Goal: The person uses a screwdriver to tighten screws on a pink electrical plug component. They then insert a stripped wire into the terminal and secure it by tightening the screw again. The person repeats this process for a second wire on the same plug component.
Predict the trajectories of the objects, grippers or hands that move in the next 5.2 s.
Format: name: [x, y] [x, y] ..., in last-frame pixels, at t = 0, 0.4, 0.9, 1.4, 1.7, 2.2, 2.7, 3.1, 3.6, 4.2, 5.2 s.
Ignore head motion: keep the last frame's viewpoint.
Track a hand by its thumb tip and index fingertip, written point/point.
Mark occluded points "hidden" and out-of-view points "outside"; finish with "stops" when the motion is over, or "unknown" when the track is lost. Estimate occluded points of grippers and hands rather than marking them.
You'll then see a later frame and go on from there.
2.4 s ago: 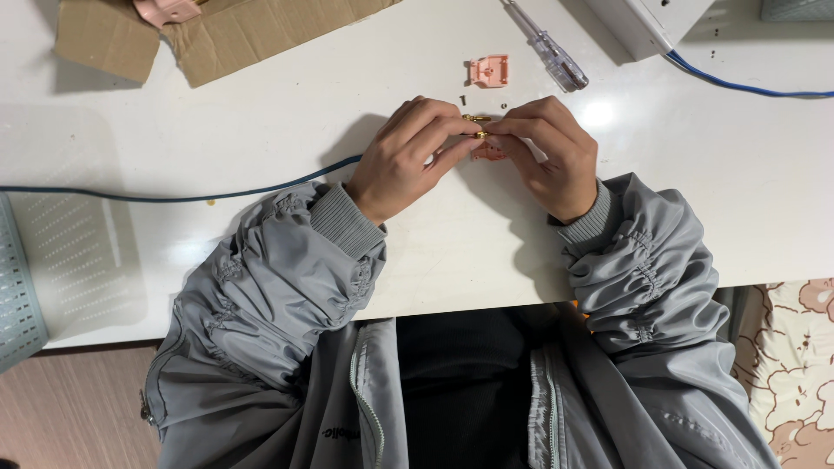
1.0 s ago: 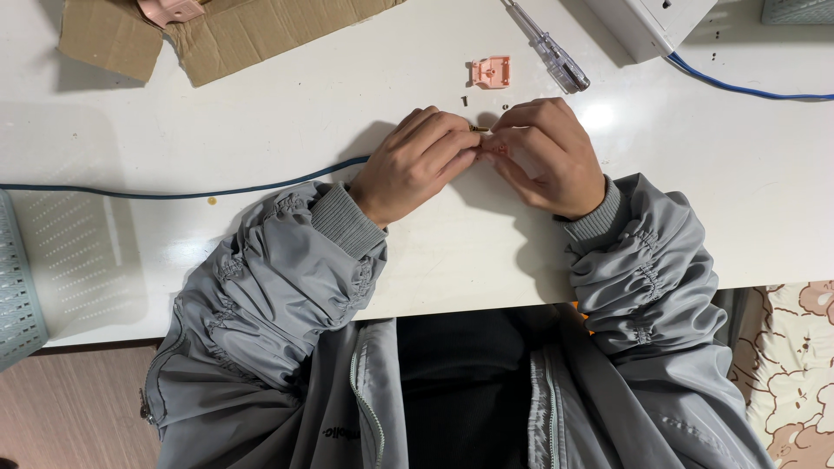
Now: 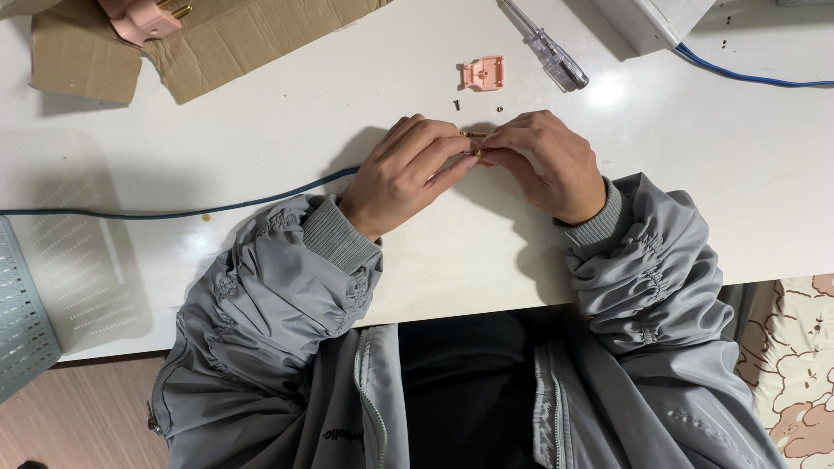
clear-handled screwdriver: [549, 52] [549, 52] [544, 48] [687, 26] [536, 116] [565, 118] [531, 138] [528, 142] [527, 143] [526, 144] [513, 98]
brass plug pin: [480, 152] [486, 151] [484, 147] [483, 140] [479, 142] [477, 138] [471, 137] stops
dark blue cable: [188, 214] [186, 213] [184, 220] [174, 231] [171, 232] [170, 231] [169, 230] [167, 229] [167, 227] stops
left hand: [472, 150]/[474, 145] [473, 149]/[476, 142] [471, 151]/[467, 142] [468, 150]/[458, 140] [459, 150]/[459, 139] [456, 146]/[454, 134] [456, 145]/[458, 133] [455, 146]/[453, 135] [459, 152]/[457, 140] [457, 151]/[457, 139] [455, 146]/[450, 139]
right hand: [487, 150]/[486, 136] [488, 155]/[497, 130] [566, 68]/[575, 57] outside [547, 120]/[562, 77] [506, 133]/[514, 97] [482, 130]/[483, 128] [480, 129]/[480, 129] [475, 133]/[477, 132] [474, 132]/[478, 132] [543, 91]/[537, 51]

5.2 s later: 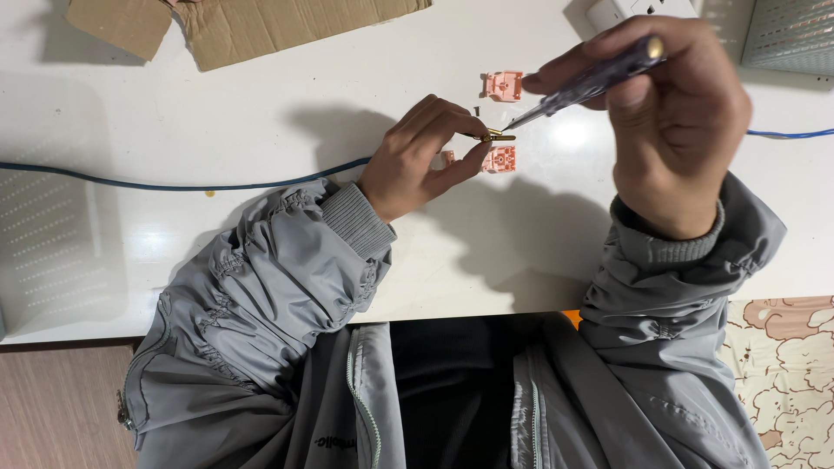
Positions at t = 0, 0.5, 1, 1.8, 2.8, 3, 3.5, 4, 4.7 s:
clear-handled screwdriver: [581, 87] [557, 92] [546, 103] [560, 111] [547, 119] [542, 110] [540, 120] [548, 129] [618, 60]
brass plug pin: [499, 138] [500, 136] [500, 137] [501, 136] [504, 130] hidden hidden hidden [477, 104]
brass plug pin: [494, 132] hidden hidden hidden hidden hidden hidden hidden [482, 98]
dark blue cable: [192, 189] [194, 188] [200, 188] [224, 188] [227, 192] [225, 193] [225, 194] [228, 199] [221, 218]
left hand: [484, 144]/[482, 136] [485, 145]/[483, 134] [485, 142]/[484, 133] [485, 142]/[483, 139] [483, 141]/[482, 136] [481, 138]/[480, 136] [479, 140]/[475, 138] [471, 141]/[476, 135] [465, 112]/[466, 81]
right hand: [625, 76]/[602, 50] [590, 85]/[573, 54] [587, 97]/[566, 69] [585, 101]/[549, 88] [558, 141]/[522, 84] [538, 107]/[533, 83] [542, 117]/[535, 98] [542, 133]/[552, 112] [616, 78]/[661, 93]

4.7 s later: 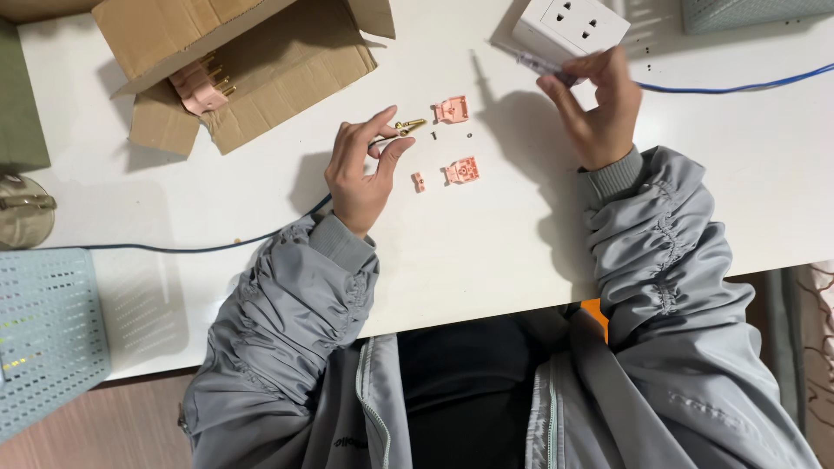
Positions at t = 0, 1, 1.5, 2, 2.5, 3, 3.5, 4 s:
clear-handled screwdriver: [537, 64] [500, 88] stops
brass plug pin: [410, 128] [445, 160] [447, 175] [463, 200] [468, 183] [470, 186] [467, 181] [465, 179]
brass plug pin: [413, 122] [454, 152] [454, 154] [461, 167] [469, 158] stops
dark blue cable: [219, 248] [224, 239] [225, 235] [228, 233] [227, 230] [231, 229] [237, 221] [245, 208]
left hand: [406, 136]/[392, 113] [420, 159]/[417, 138] [418, 156]/[408, 134] [440, 178]/[430, 137] [466, 196]/[449, 144] [446, 176]/[451, 149] [447, 171]/[454, 155] [440, 170]/[456, 155]
right hand: [541, 79]/[583, 81] [449, 165]/[453, 168] [456, 170]/[453, 155] [462, 160]/[464, 174] [481, 153]/[478, 149] [482, 155]/[477, 153] stops

